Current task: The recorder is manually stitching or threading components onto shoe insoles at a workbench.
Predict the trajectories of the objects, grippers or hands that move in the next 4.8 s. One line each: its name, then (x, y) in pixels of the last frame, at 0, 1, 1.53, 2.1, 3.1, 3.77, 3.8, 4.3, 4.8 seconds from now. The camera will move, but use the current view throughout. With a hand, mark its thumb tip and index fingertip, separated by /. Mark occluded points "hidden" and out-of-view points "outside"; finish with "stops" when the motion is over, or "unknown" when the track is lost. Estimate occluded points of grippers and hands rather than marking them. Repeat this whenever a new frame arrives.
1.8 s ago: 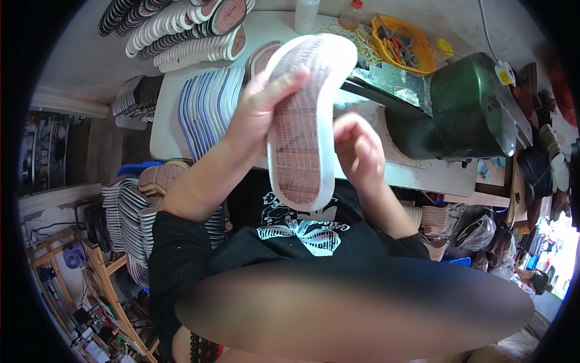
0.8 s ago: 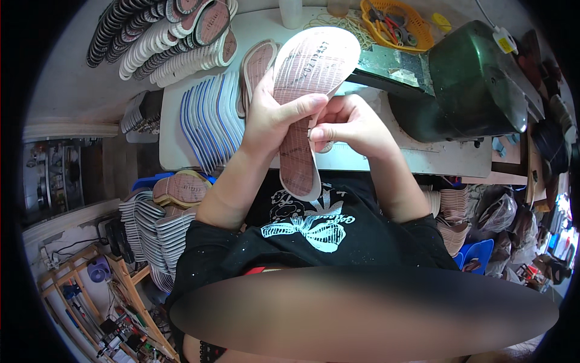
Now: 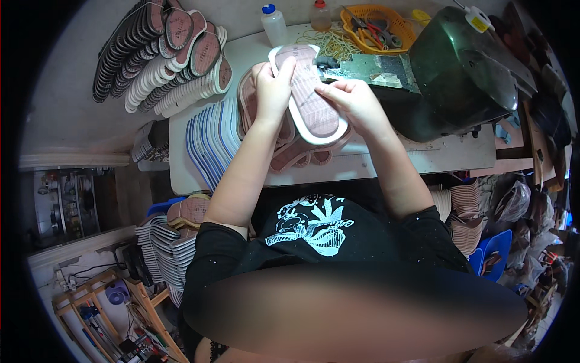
pink insole with white edging: (305, 93) (289, 78) (281, 78) (276, 79) (304, 123) (300, 93) (300, 91) (296, 82) (288, 71)
left hand: (292, 62)/(290, 64) (298, 68)/(291, 65) (298, 69)/(285, 72) (297, 70)/(287, 74) (306, 70)/(299, 89) (307, 70)/(308, 70) (307, 71)/(310, 68) (296, 64)/(283, 42) (297, 63)/(290, 59)
right hand: (319, 89)/(316, 96) (310, 76)/(297, 86) (316, 71)/(299, 83) (313, 76)/(299, 80) (315, 91)/(309, 92) (307, 87)/(301, 88) (308, 87)/(303, 86) (303, 101)/(296, 100) (311, 84)/(298, 85)

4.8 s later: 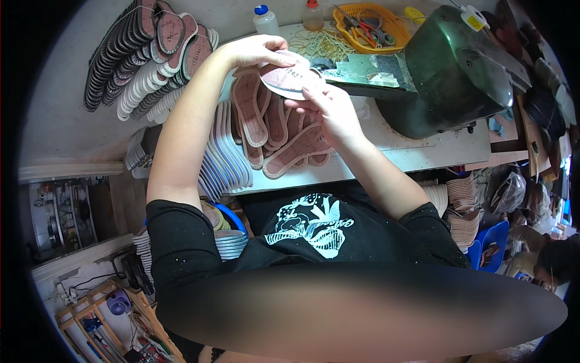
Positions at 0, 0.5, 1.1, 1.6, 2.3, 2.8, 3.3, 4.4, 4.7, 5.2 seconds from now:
pink insole with white edging: (284, 73) (265, 90) (299, 114) (307, 98) (258, 106) (257, 134) (250, 124) (260, 108) (264, 102) (264, 103)
left hand: (293, 64)/(285, 60) (284, 74)/(266, 78) (298, 78)/(288, 97) (295, 80)/(275, 94) (247, 87)/(262, 77) (244, 105)/(260, 89) (255, 112)/(258, 103) (266, 112)/(264, 101) (275, 109)/(276, 104) (272, 92)/(280, 91)
right hand: (308, 86)/(295, 86) (316, 76)/(300, 79) (301, 102)/(299, 103) (322, 110)/(313, 119) (287, 97)/(266, 125) (273, 163)/(258, 151) (287, 134)/(286, 129) (290, 125)/(293, 129) (293, 126)/(295, 129) (308, 129)/(297, 134)

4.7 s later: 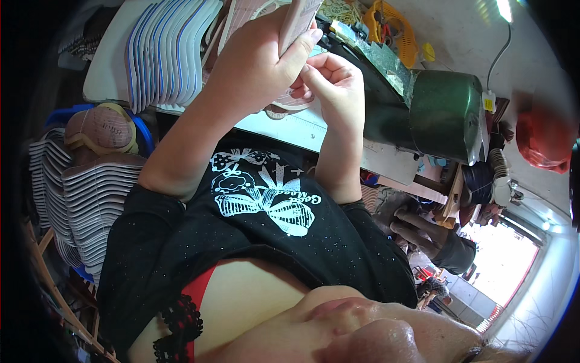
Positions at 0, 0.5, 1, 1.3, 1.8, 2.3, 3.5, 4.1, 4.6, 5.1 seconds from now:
pink insole with white edging: (299, 22) (294, 23) (324, 17) (328, 24) (318, 12) (254, 22) (296, 40) (239, 31) (231, 41) hidden
left hand: (318, 37)/(314, 32) (329, 20)/(327, 25) (336, 7)/(329, 7) outside/(335, 5) outside (259, 13)/(277, 20) (216, 3)/(220, 9) (218, 38)/(214, 34) (203, 69)/(194, 66) (180, 70)/(168, 76)
right hand: (303, 65)/(299, 68) (319, 77)/(299, 74) (340, 48)/(318, 50) (346, 41)/(323, 43) (341, 48)/(321, 51) (304, 85)/(290, 84) (334, 89)/(313, 88) (247, 71)/(237, 78) (248, 127)/(251, 134) (287, 119)/(282, 124)

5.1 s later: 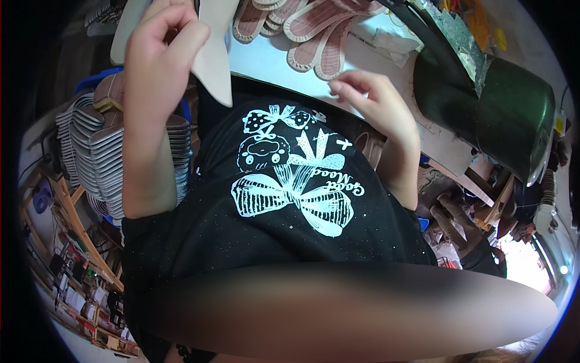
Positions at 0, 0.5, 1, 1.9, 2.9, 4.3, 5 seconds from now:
pink insole with white edging: (214, 45) (298, 24) (328, 55) (322, 45) outside outside outside
left hand: (201, 30)/(187, 38) (290, 46)/(240, 7) outside (364, 28)/outside outside outside outside
right hand: (337, 83)/(331, 88) (335, 27)/(318, 12) (387, 19)/(369, 6) (343, 59)/(338, 47) (404, 15)/(390, 11) outside outside

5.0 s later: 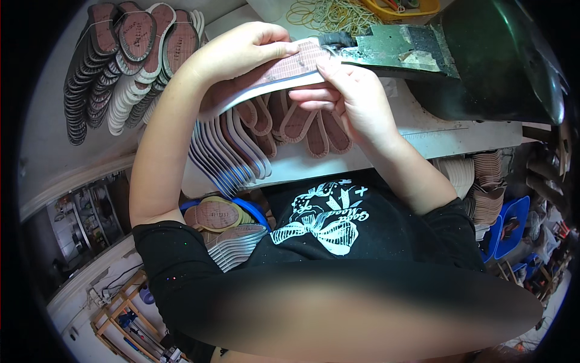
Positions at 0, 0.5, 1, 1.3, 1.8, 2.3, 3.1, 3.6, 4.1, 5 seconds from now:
pink insole with white edging: (263, 79) (276, 113) (328, 113) (314, 89) (304, 71) (296, 67) (273, 78) (285, 107) (306, 115) (318, 81)
left hand: (298, 52)/(283, 60) (301, 59)/(290, 77) (305, 52)/(297, 79) (292, 31)/(280, 49) (305, 53)/(300, 46) (300, 54)/(308, 35) (286, 59)/(279, 65) (293, 77)/(284, 85) (301, 67)/(293, 89) (295, 52)/(281, 62)
right hand: (325, 63)/(305, 71) (324, 60)/(307, 72) (332, 138)/(323, 130) (323, 100)/(315, 100) (306, 120)/(301, 121) (314, 77)/(297, 80) (321, 63)/(300, 79) (326, 61)/(311, 67) (322, 65)/(311, 77) (334, 94)/(325, 108)

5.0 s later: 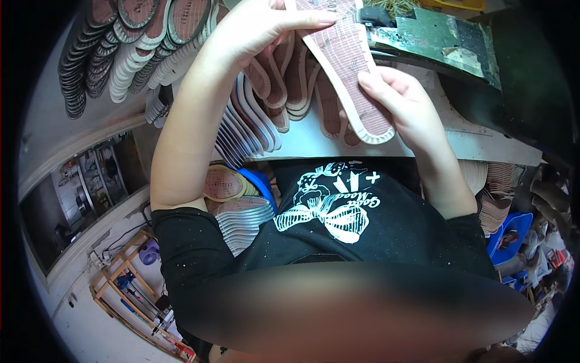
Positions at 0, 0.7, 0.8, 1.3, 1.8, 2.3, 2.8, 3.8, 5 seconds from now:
pink insole with white edging: (344, 56) (267, 90) (271, 109) (248, 125) (270, 82) (261, 80) (240, 100) (306, 71) (259, 104)
left hand: (322, 21)/(304, 30) (262, 48)/(291, 53) (265, 64)/(297, 73) (227, 105)/(249, 71) (270, 105)/(253, 65) (266, 101)/(250, 64) (246, 98)/(228, 58) (311, 109)/(299, 89) (260, 103)/(256, 74)
right hand: (362, 75)/(349, 88) (306, 94)/(294, 141) (311, 127)/(295, 162) (304, 150)/(305, 148) (320, 125)/(328, 122) (321, 120)/(324, 119) (329, 103)/(331, 100) (316, 100)/(321, 98) (328, 114)/(331, 111)

